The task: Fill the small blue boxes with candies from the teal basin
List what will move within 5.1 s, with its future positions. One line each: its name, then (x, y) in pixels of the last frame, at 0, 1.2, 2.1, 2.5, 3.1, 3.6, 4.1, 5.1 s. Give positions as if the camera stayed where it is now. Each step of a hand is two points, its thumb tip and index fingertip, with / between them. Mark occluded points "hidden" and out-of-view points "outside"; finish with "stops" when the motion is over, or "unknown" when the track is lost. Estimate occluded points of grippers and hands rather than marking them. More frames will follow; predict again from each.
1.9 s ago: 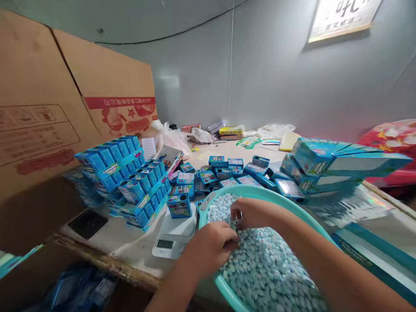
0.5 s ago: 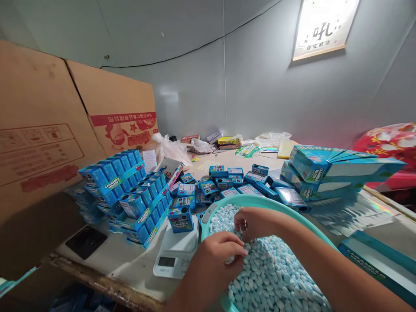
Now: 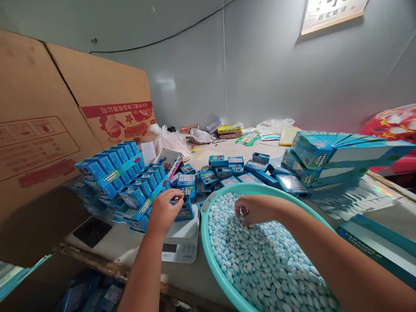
small pale oval candy: hidden hidden hidden hidden (252, 244) (182, 196) (187, 197) hidden
left hand: (181, 197)/(184, 196) (181, 200)/(177, 195) (263, 262)/(252, 238) (257, 256)/(257, 255) (253, 248)/(260, 243) (182, 195)/(182, 192) (187, 197)/(188, 191) (245, 253)/(248, 255)

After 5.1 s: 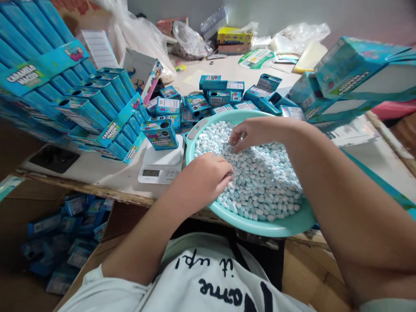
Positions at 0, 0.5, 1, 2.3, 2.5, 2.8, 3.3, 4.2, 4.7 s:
left hand: (231, 177)/(232, 179) (230, 176)/(232, 177) (230, 174)/(231, 175) (162, 120)/(161, 115) (161, 119)/(159, 112) (179, 116)/(177, 108) (249, 171)/(250, 169) (247, 173)/(250, 177) (248, 179)/(250, 177)
right hand: (232, 153)/(231, 146) (232, 152)/(232, 143) (230, 151)/(228, 141) (232, 151)/(226, 140) (232, 152)/(226, 141) (231, 149)/(227, 140) (230, 146)/(227, 142) (229, 153)/(232, 150) (230, 154)/(235, 153)

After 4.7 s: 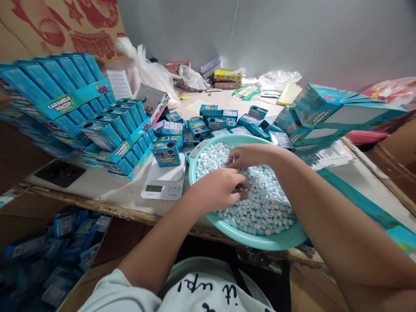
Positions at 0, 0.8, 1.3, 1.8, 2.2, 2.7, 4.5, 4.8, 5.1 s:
left hand: (246, 194)/(247, 192) (244, 185)/(250, 187) (168, 141)/(167, 138) (219, 178)/(218, 171) (217, 175)/(224, 173) (174, 142)/(172, 139) (228, 185)/(218, 183) (226, 186)/(220, 181) (227, 178)/(227, 163)

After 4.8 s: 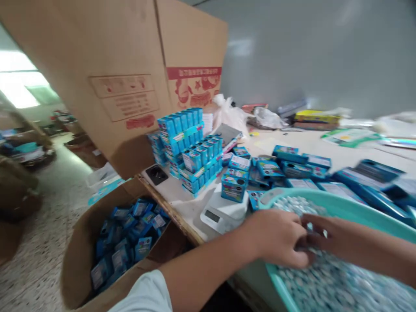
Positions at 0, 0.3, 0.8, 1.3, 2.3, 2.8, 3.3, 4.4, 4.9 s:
small blue candy box: (234, 187) (234, 187) (234, 187) (234, 187) (234, 187) (234, 187) (263, 189) (231, 189) (231, 189)
left hand: (317, 262)/(302, 248) (321, 252)/(324, 230) (248, 188)/(236, 167) (231, 183)/(206, 158) (232, 181)/(217, 158) (233, 186)/(213, 160) (260, 193)/(269, 179) (202, 169)/(216, 175) (203, 171)/(218, 177)
right hand: (303, 238)/(302, 240) (309, 224)/(310, 229) (310, 217)/(304, 218) (311, 220)/(305, 219) (315, 217)/(308, 217) (313, 218)/(308, 219) (318, 218)/(311, 219) (313, 226)/(304, 219) (298, 222)/(304, 224)

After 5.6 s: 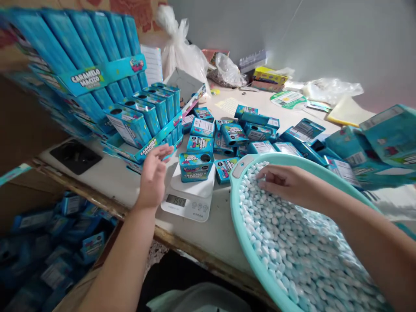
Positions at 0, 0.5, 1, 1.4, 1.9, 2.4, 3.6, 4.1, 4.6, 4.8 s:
small blue candy box: (196, 166) (184, 183) (104, 135) (116, 138) (113, 128) (108, 143) (112, 134) stops
left hand: (166, 163)/(170, 148) (188, 168)/(169, 181) (54, 106)/(51, 134) (89, 115)/(85, 133) (122, 109)/(105, 107) (97, 118)/(73, 144) (194, 48)/(167, 77) unknown
right hand: (258, 184)/(259, 184) (261, 186)/(257, 188) (269, 185)/(267, 190) (268, 194)/(259, 187) (270, 188)/(260, 181) (268, 184)/(267, 187) unknown

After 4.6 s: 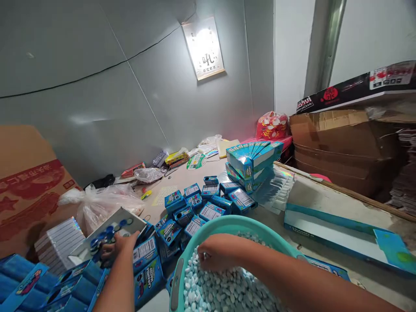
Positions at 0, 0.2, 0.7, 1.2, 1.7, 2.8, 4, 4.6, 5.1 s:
handful of round blue caps: (108, 249) (108, 247) (115, 242) (100, 262) outside outside outside outside outside
left hand: (141, 227)/(128, 229) (138, 232)/(125, 238) (127, 235)/(121, 238) (104, 239)/(101, 247) outside outside outside outside outside
right hand: (205, 269)/(203, 267) (206, 269)/(204, 267) (208, 275)/(205, 271) (211, 278)/(205, 274) (193, 291)/(198, 286) outside (184, 298)/(175, 307) (187, 291)/(179, 297) (189, 279)/(182, 283)

